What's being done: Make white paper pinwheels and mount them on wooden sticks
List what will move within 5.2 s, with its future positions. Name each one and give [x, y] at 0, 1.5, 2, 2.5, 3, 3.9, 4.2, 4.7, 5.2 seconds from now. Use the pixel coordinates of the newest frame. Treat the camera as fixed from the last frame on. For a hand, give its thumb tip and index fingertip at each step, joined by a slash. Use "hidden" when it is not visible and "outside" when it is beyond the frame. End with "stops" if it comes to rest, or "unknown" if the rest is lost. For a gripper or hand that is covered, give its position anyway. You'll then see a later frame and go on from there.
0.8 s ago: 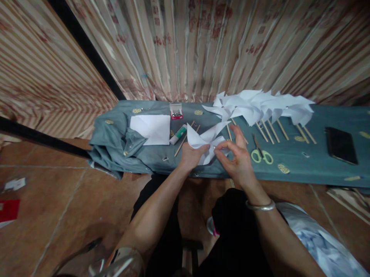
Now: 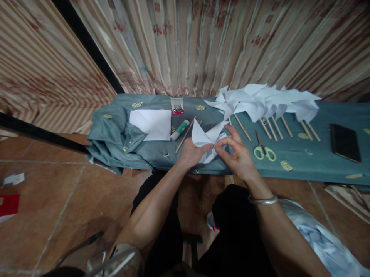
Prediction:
white paper pinwheel: [210, 143] [209, 144] [210, 146] [209, 145] [210, 145] [215, 148] stops
left hand: [214, 145]/[210, 141] [213, 148]/[210, 142] [218, 152]/[214, 139] [219, 151]/[214, 140] [219, 149]/[213, 134] [220, 150]/[213, 141] [220, 152]/[214, 144] [221, 152]/[213, 142] [218, 149]/[210, 144]
right hand: [215, 148]/[216, 148] [216, 150]/[217, 151] [217, 152]/[217, 153] [217, 151]/[217, 152] [217, 149]/[218, 147] [221, 153]/[217, 148] [220, 154]/[218, 148] [218, 154]/[218, 150] [218, 151]/[217, 149]

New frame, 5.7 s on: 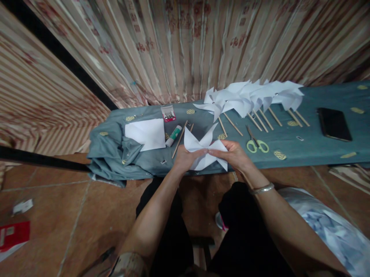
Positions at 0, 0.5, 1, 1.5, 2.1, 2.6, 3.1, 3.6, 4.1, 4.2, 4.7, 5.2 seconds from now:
white paper pinwheel: [206, 148] [206, 148] [206, 149] [205, 148] [204, 147] [205, 147] [205, 148] [204, 148] [200, 151] [198, 151] [194, 156] [198, 153]
left hand: [209, 150]/[204, 147] [210, 150]/[204, 145] [209, 149]/[203, 146] [209, 149]/[203, 146] [207, 148]/[203, 146] [208, 148]/[203, 146] [209, 150]/[203, 146] [207, 150]/[202, 146] [203, 152]/[199, 147] [202, 153]/[197, 147] [198, 157]/[191, 146] [187, 151]/[191, 151]
right hand: [209, 153]/[209, 149] [209, 151]/[209, 150] [207, 151]/[208, 148] [207, 151]/[207, 147] [206, 150]/[207, 147] [207, 148]/[208, 149] [207, 149]/[209, 151] [205, 149]/[208, 151] [201, 153]/[203, 153] [200, 154]/[202, 154] [196, 158]/[198, 157] [205, 155]/[205, 155]

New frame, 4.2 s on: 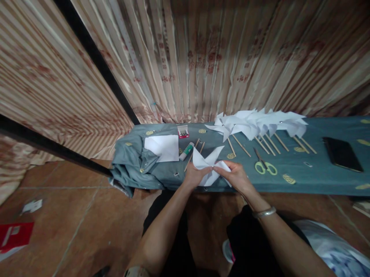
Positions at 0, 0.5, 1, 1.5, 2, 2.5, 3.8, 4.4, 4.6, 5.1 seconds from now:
white paper pinwheel: [211, 166] [207, 170] [211, 168] [229, 175] [250, 177] [265, 179] [282, 198] [278, 199] stops
wooden stick: [202, 147] [202, 147] [202, 147] [201, 149] [215, 150] [233, 164] [239, 177] [241, 180] stops
left hand: [215, 168]/[210, 162] [211, 171]/[204, 161] [202, 165]/[204, 165] [200, 160]/[205, 152] [215, 156]/[216, 152] [233, 170]/[232, 166] [243, 179]/[241, 177] [243, 183]/[242, 181] stops
right hand: [213, 168]/[214, 169] [210, 172]/[210, 171] [217, 170]/[217, 171] [241, 182]/[234, 178] [266, 186]/[260, 183] [277, 185]/[272, 182] [288, 200]/[290, 195] [285, 198]/[284, 193] [286, 201]/[287, 192] [286, 199]/[285, 196]

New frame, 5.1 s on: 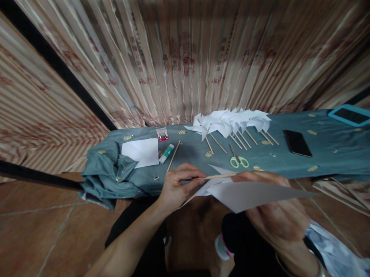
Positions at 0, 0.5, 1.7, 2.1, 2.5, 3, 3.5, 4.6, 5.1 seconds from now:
white paper pinwheel: [233, 192] [230, 183] [230, 193] [230, 182] [213, 164] [200, 159] [195, 158] [192, 163] [194, 172]
wooden stick: [209, 178] [207, 176] [207, 178] [207, 176] [189, 175] [183, 168] [179, 170] [176, 186] [181, 209]
left hand: [207, 180]/[207, 179] [202, 179]/[206, 177] [201, 180]/[204, 180] [199, 179]/[204, 178] [195, 172]/[200, 172] [189, 168]/[191, 167] [186, 170]/[188, 168] [190, 176]/[188, 172] [188, 194]/[190, 193]
right hand: [242, 190]/[238, 188] [239, 186]/[233, 182] [239, 193]/[231, 183] [237, 187]/[229, 181] [215, 168]/[216, 168] [202, 160]/[204, 159] [196, 162]/[199, 160] [194, 165]/[198, 163] [194, 172]/[198, 172]

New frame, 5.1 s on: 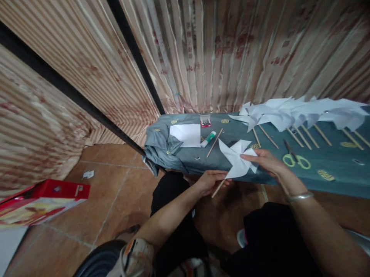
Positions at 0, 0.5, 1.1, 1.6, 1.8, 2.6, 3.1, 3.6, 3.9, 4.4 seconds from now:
white paper pinwheel: [238, 157] [234, 156] [231, 153] [231, 153] [232, 152] [231, 152] [231, 152] [232, 153] [232, 152] [235, 150]
wooden stick: [220, 185] [231, 185] [229, 183] [230, 182] [231, 182] [234, 180] [237, 180] stops
left hand: [229, 175]/[231, 174] [232, 178]/[235, 173] [232, 171]/[232, 170] [234, 171]/[234, 171] [236, 171]/[236, 172] [237, 167]/[238, 174] [240, 166]/[241, 173] [241, 167]/[241, 173] [242, 169]/[242, 173] [244, 168]/[244, 172]
right hand: [239, 157]/[241, 158] [233, 156]/[238, 157] [230, 152]/[236, 151] [231, 153]/[241, 150] [231, 153]/[241, 150] [230, 152]/[238, 151] [230, 152]/[238, 152] [230, 152]/[237, 152] [229, 153]/[237, 152] [230, 145]/[242, 149]

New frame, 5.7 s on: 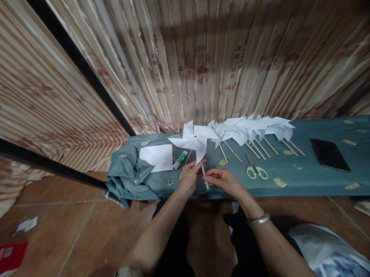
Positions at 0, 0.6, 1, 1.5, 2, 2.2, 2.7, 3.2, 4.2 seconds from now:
white paper pinwheel: [195, 138] [197, 141] [206, 144] [218, 144] [214, 142] [214, 142] [214, 142] [219, 145] [218, 144]
wooden stick: [203, 171] [203, 172] [208, 178] [216, 176] [214, 172] [214, 172] [214, 173] stops
small metal thumbtack: [195, 137] [197, 140] [207, 143] [219, 143] [214, 141] [214, 142] [214, 141] [219, 144] [218, 144]
left hand: [206, 161]/[205, 161] [206, 170]/[205, 168] [211, 176]/[209, 172] [220, 177]/[218, 174] [218, 174]/[216, 171] [218, 173]/[215, 171] [218, 173]/[215, 170] [219, 178]/[217, 175] [219, 177]/[216, 174]
right hand: [203, 177]/[204, 181] [200, 178]/[203, 181] [234, 154]/[235, 153] [237, 150]/[239, 151] [226, 157]/[228, 160] [223, 158]/[225, 161] [214, 161]/[217, 166] [243, 147]/[242, 145] [232, 154]/[234, 151]

